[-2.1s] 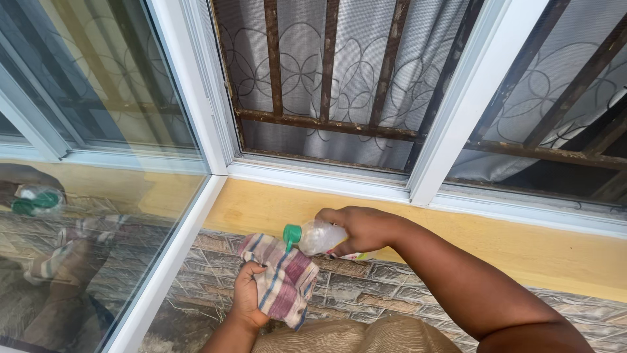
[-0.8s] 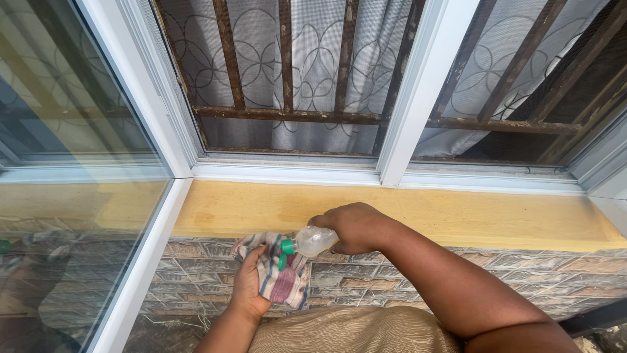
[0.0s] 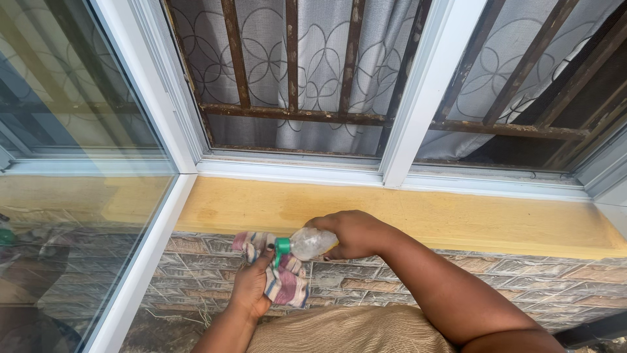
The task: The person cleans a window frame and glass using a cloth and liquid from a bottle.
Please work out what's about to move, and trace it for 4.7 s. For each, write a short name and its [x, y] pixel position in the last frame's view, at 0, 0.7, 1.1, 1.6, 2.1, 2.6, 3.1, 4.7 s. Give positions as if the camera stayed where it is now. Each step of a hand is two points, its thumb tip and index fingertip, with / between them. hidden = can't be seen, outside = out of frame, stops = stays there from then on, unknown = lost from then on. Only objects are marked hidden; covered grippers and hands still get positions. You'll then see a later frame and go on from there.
clear plastic bottle with green cap: [310, 243] [301, 183] [301, 179] [301, 179] [301, 179] [301, 179] hidden hidden
plaid cleaning cloth: [278, 273] [275, 275] [276, 281] [333, 267] [429, 263] [471, 265] [538, 187] outside
left hand: [270, 250]/[279, 244] [266, 260]/[274, 255] [270, 257]/[281, 254] [331, 252]/[326, 236] [428, 247]/[424, 235] [456, 241]/[453, 234] [537, 168]/[547, 174] outside
right hand: [327, 258]/[309, 224] [299, 196]/[313, 168] [310, 211]/[326, 181] [351, 258]/[342, 251] [453, 244]/[446, 236] [494, 247]/[479, 239] [621, 227]/[616, 214] outside

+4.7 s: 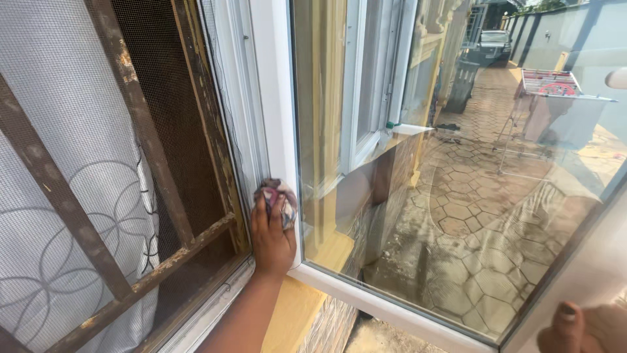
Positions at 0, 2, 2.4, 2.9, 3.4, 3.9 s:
plaid cleaning cloth: [277, 201] [283, 258] [282, 247] [328, 298] [279, 299] [303, 273]
left hand: [287, 216]/[281, 193] [277, 281]/[292, 261] [292, 261]/[274, 239] [334, 312]/[316, 283] [273, 289]/[277, 279] [318, 292]/[308, 270]
right hand: [506, 303]/[535, 275] [231, 146]/[234, 94] [299, 260]/[294, 230] [341, 264]/[329, 246] [313, 307]/[310, 283] [364, 313]/[356, 293]

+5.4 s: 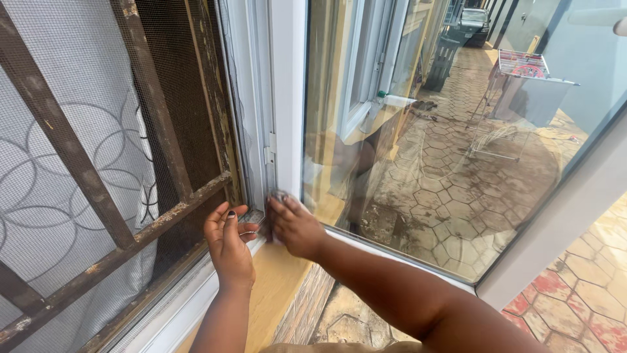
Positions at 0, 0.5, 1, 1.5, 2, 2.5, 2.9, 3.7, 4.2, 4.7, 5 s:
plaid cleaning cloth: [276, 209] [294, 223] [322, 241] [329, 241] [372, 285] [355, 269] [352, 271] [351, 233] [306, 218] [303, 224] [350, 241]
left hand: [231, 217]/[227, 206] [204, 220]/[206, 211] [190, 220]/[200, 209] [207, 216]/[222, 211] [287, 222]/[297, 221] [339, 253]/[343, 249] [311, 237]/[309, 239] [257, 239]/[307, 234] [257, 236]/[301, 227] [260, 235]/[306, 231] [262, 236]/[310, 235]
right hand: [280, 236]/[275, 222] [300, 254]/[292, 243] [334, 275]/[329, 262] [340, 279]/[329, 263] [395, 282]/[384, 272] [378, 254]/[374, 239] [358, 264]/[362, 246] [329, 258]/[328, 237] [296, 237]/[300, 227] [303, 244]/[309, 222] [348, 257]/[353, 238]

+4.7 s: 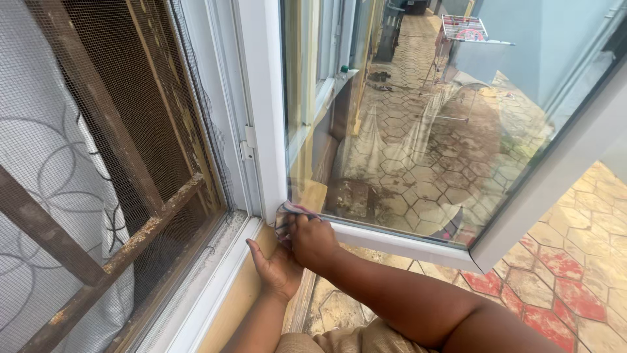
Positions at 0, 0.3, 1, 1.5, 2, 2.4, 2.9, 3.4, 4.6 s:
plaid cleaning cloth: [292, 221] [345, 230] [419, 280] [407, 288] [408, 316] [373, 300] [348, 240] [338, 253] [440, 250]
left hand: [247, 241]/[296, 227] [249, 242]/[300, 230] [274, 239]/[298, 237] [396, 279]/[400, 280] [422, 301]/[415, 295] [331, 280]/[339, 266] [380, 237]/[358, 215] [339, 238]/[321, 214] [444, 266]/[443, 238]
right hand: [295, 242]/[297, 217] [346, 248]/[348, 226] [436, 255]/[420, 248] [431, 279]/[425, 266] [428, 308]/[423, 302] [494, 260]/[485, 259] [583, 203]/outside [552, 176]/outside outside

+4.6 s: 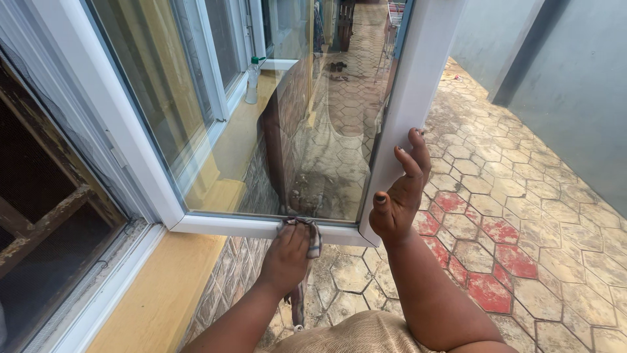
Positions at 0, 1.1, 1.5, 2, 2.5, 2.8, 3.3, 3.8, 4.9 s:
plaid cleaning cloth: [304, 241] [297, 236] [308, 258] [231, 256] [317, 275] [317, 280] [319, 278] [330, 290] [297, 254]
left hand: [308, 255]/[306, 230] [304, 251]/[301, 227] [288, 257]/[290, 234] [215, 237]/[210, 227] [309, 249]/[321, 250] [315, 271]/[328, 274] [303, 266]/[314, 266] [319, 302]/[324, 299] [277, 250]/[292, 238]
right hand: [379, 192]/[395, 149] [390, 221]/[398, 169] [390, 215]/[395, 170] [360, 207]/[383, 170] [321, 244]/[326, 230] [340, 271]/[343, 256] [355, 284]/[354, 285] [337, 290]/[326, 276] [300, 262]/[293, 242]

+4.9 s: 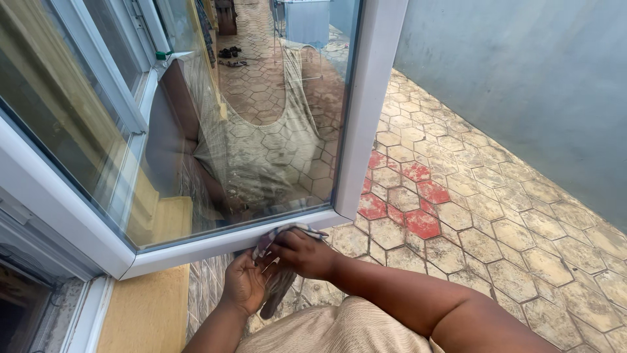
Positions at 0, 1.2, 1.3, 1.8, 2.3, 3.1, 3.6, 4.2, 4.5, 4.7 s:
plaid cleaning cloth: [279, 257] [348, 240] [366, 224] [278, 250] [361, 233] [309, 268] [314, 266] [304, 267] [308, 264] [358, 207]
left hand: [254, 260]/[266, 242] [255, 261]/[261, 255] [256, 260]/[262, 255] [257, 259]/[272, 244] [259, 262]/[276, 245] [303, 283]/[309, 273] [274, 271]/[282, 268] [290, 258]/[296, 249] [263, 255]/[279, 256] [260, 264]/[265, 263]
right hand: [283, 264]/[271, 246] [339, 232]/[333, 211] [338, 233]/[333, 214] [283, 255]/[275, 229] [320, 239]/[313, 223] [311, 232]/[306, 213] [346, 231]/[337, 233] [323, 255]/[329, 231] [315, 253]/[314, 230] [340, 230]/[339, 214]

